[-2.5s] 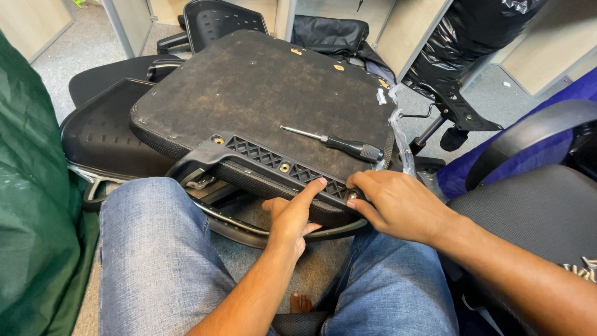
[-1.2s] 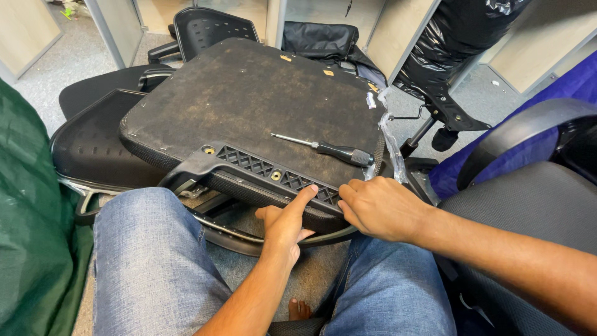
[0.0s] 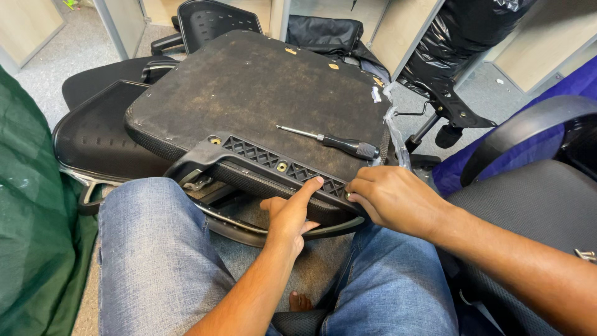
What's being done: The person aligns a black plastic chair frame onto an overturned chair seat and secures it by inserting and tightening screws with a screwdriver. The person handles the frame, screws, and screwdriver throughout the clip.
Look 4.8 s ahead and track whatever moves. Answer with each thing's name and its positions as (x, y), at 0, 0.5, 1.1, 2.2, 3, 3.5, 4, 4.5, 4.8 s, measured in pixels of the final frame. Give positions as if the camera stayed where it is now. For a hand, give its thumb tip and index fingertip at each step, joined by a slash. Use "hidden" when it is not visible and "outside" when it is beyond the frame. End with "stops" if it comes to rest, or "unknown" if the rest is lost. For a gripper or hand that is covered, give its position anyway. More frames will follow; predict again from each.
small metal screw: (348, 193) hidden hidden hidden (347, 194) (378, 179) (386, 196) (359, 184) (359, 186)
right hand: (353, 200)/(355, 193) (351, 202)/(351, 192) (352, 200)/(349, 192) (349, 198)/(355, 189) (350, 198)/(346, 189) (386, 182)/(379, 173) (400, 197)/(393, 191) (352, 226)/(363, 186) (354, 218)/(364, 185)

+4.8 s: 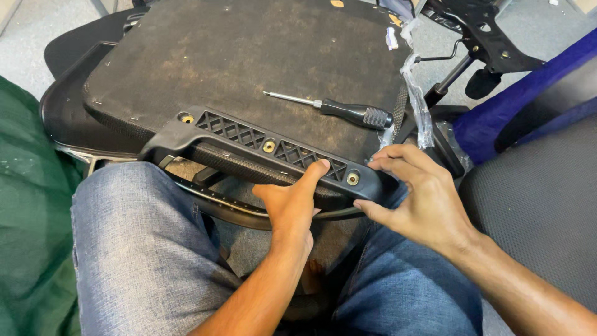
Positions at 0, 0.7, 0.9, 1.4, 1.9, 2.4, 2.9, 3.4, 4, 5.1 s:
black-handled screwdriver: (336, 108) (336, 108) (336, 108) (336, 108) (336, 108) (336, 108) (336, 108) (338, 111) (447, 54) (402, 106)
small metal screw: (369, 162) (372, 162) (372, 163) (372, 171) (358, 175) (352, 179) stops
left hand: (324, 162)/(278, 169) (326, 163)/(278, 167) (325, 162)/(280, 166) (326, 163)/(280, 170) (322, 163)/(285, 160) (322, 163)/(298, 159) (324, 161)/(291, 160) (323, 160)/(281, 169) (325, 161)/(278, 174) (325, 162)/(273, 177)
right hand: (362, 205)/(375, 164) (367, 202)/(376, 164) (366, 202)/(375, 163) (381, 173)/(373, 157) (367, 173)/(364, 164) (359, 181)/(353, 167) (352, 183)/(358, 166) (368, 139)/(366, 105) (500, 12)/outside (394, 76)/outside

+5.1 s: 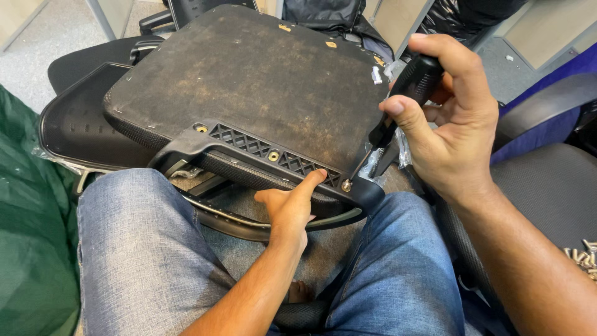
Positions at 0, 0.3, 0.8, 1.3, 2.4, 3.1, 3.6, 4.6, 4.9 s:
black-handled screwdriver: (392, 119) (387, 117) (372, 122) (372, 125) (393, 129) (400, 126) (407, 132) (395, 136) (403, 135)
left hand: (322, 172)/(272, 186) (322, 170)/(273, 187) (322, 170)/(274, 184) (323, 170)/(277, 183) (322, 168)/(270, 188) (346, 180)/(285, 183) (339, 176)/(282, 182) stops
right hand: (386, 96)/(420, 38) (405, 94)/(421, 34) (372, 99)/(380, 40) (366, 123)/(378, 46) (396, 113)/(423, 51) (392, 106)/(421, 47) (400, 107)/(435, 57) (408, 114)/(414, 58) (403, 103)/(419, 57)

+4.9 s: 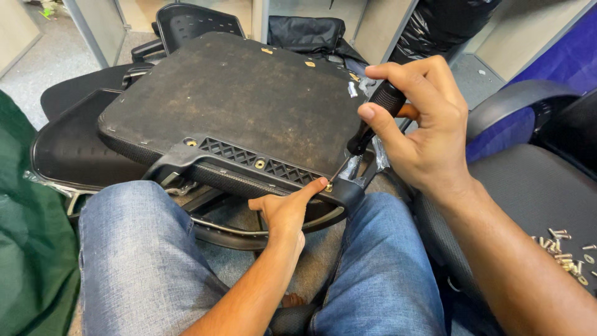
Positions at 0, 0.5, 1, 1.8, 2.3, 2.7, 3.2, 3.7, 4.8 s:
black-handled screwdriver: (364, 133) (362, 136) (360, 134) (360, 129) (367, 126) (348, 126) (357, 122) (364, 121) (363, 126)
left hand: (324, 178)/(272, 188) (316, 181)/(271, 193) (304, 178)/(284, 176) (303, 178)/(296, 182) stops
right hand: (362, 107)/(370, 69) (368, 123)/(364, 70) (355, 120)/(363, 77) (376, 115)/(373, 59) (379, 104)/(392, 58) (350, 117)/(343, 60) (353, 109)/(362, 50) (362, 107)/(372, 53) (359, 101)/(374, 55)

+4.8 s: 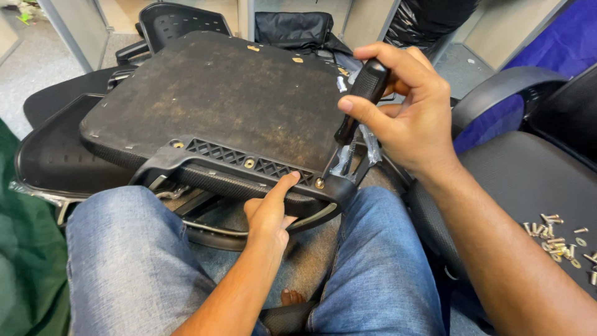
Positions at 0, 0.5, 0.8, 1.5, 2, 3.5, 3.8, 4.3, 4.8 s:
right hand: (345, 99)/(358, 51) (343, 104)/(351, 58) (344, 93)/(360, 60) (362, 99)/(370, 57) (362, 94)/(357, 51) (367, 91)/(368, 49) (364, 84)/(377, 66) (367, 83)/(374, 45) (360, 91)/(372, 36)

